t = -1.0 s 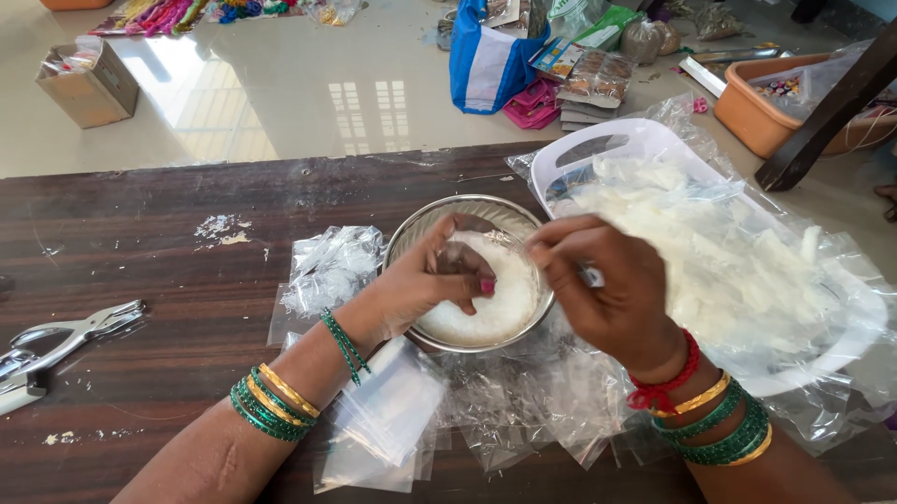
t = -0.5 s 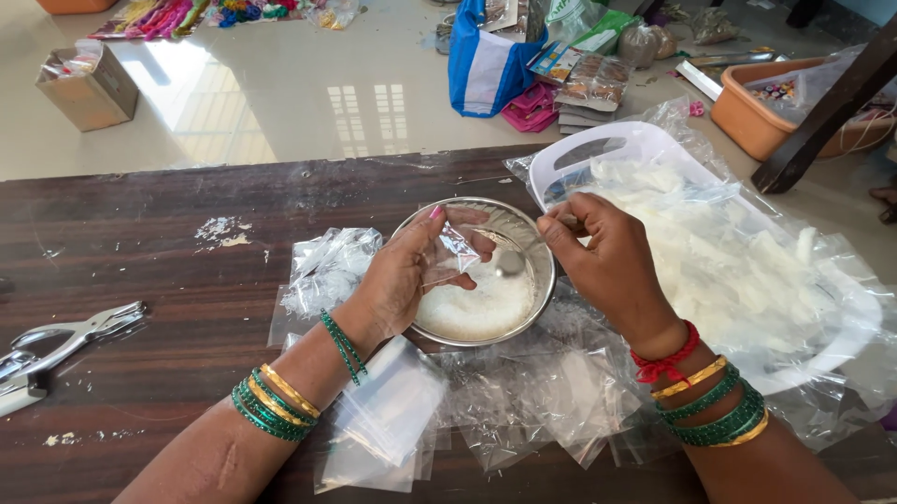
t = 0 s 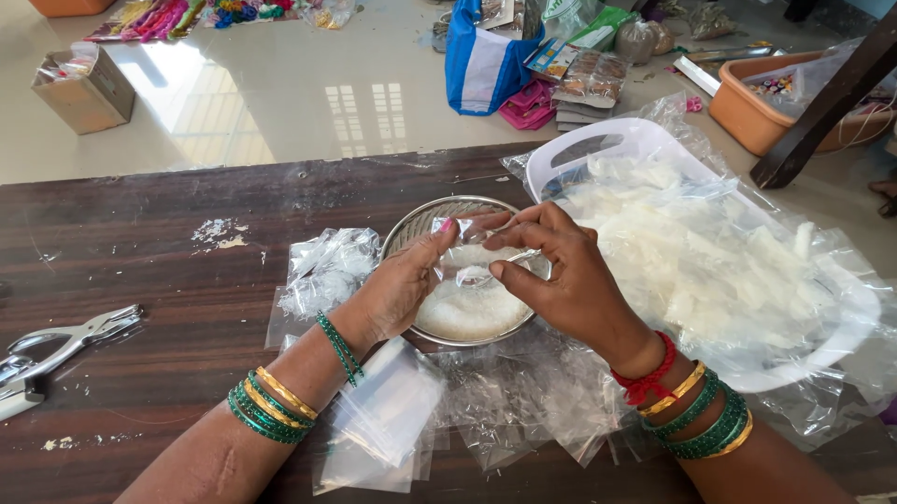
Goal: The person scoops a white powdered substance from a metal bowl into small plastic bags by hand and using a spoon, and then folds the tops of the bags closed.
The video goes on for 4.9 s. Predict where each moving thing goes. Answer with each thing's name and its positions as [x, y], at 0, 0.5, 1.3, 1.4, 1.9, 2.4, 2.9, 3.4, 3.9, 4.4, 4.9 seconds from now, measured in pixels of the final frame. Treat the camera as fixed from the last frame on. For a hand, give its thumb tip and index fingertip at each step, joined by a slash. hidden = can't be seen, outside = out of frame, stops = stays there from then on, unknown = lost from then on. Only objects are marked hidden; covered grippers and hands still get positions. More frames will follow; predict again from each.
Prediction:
small clear plastic bag: [460, 249] [474, 256] [478, 250] [484, 250] [483, 256] [471, 260] stops
small metal spoon: [507, 263] [527, 253] hidden hidden hidden [527, 253] stops
left hand: [450, 221]/[496, 221] [486, 285]/[500, 241] [485, 276]/[493, 240] [482, 267]/[491, 240] [474, 245]/[481, 234] [471, 247]/[476, 247] [455, 228]/[471, 239] [454, 226]/[467, 239] [469, 240]/[467, 243] [470, 241]/[473, 244] [475, 249]/[474, 253]
right hand: [494, 269]/[492, 251] [499, 260]/[514, 262] [502, 257]/[504, 259] [505, 256]/[507, 261] [506, 254]/[508, 259] [476, 287]/[481, 258] [484, 279]/[484, 265] [488, 272]/[492, 267] [488, 273]/[485, 265] [486, 272]/[485, 270] [482, 283]/[483, 275]

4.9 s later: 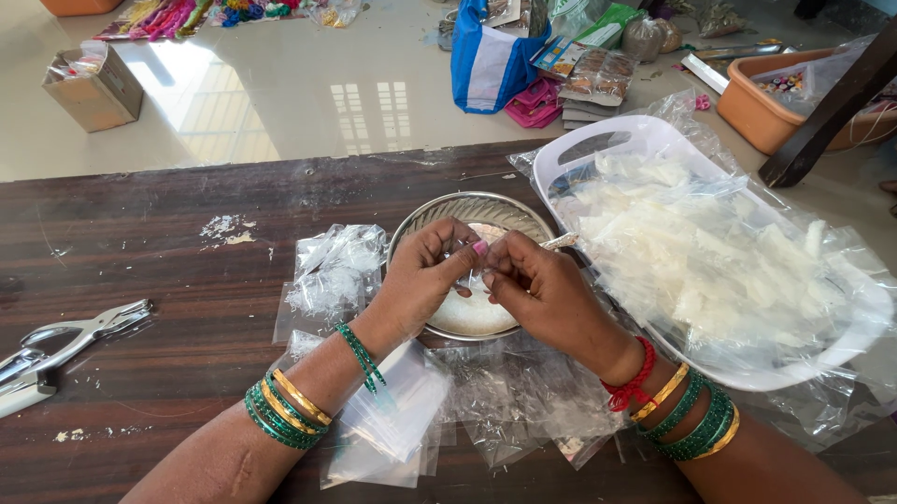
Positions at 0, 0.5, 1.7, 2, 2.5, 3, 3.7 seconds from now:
small clear plastic bag: [475, 263] [476, 264] [486, 245] [486, 248] [484, 243] [500, 250] [497, 242]
small metal spoon: [535, 251] [537, 250] [524, 263] [514, 261] hidden hidden [531, 272]
left hand: [480, 247]/[479, 251] [479, 251]/[484, 252] [468, 236]/[475, 248] [480, 239]/[478, 227] [493, 257]/[483, 239] [489, 259]/[484, 234] [482, 260]/[460, 205]
right hand: [487, 281]/[488, 273] [485, 286]/[495, 277] [499, 261]/[506, 237] [510, 252]/[521, 220] [501, 267]/[499, 237] [517, 250]/[520, 239] [528, 235]/[532, 225]

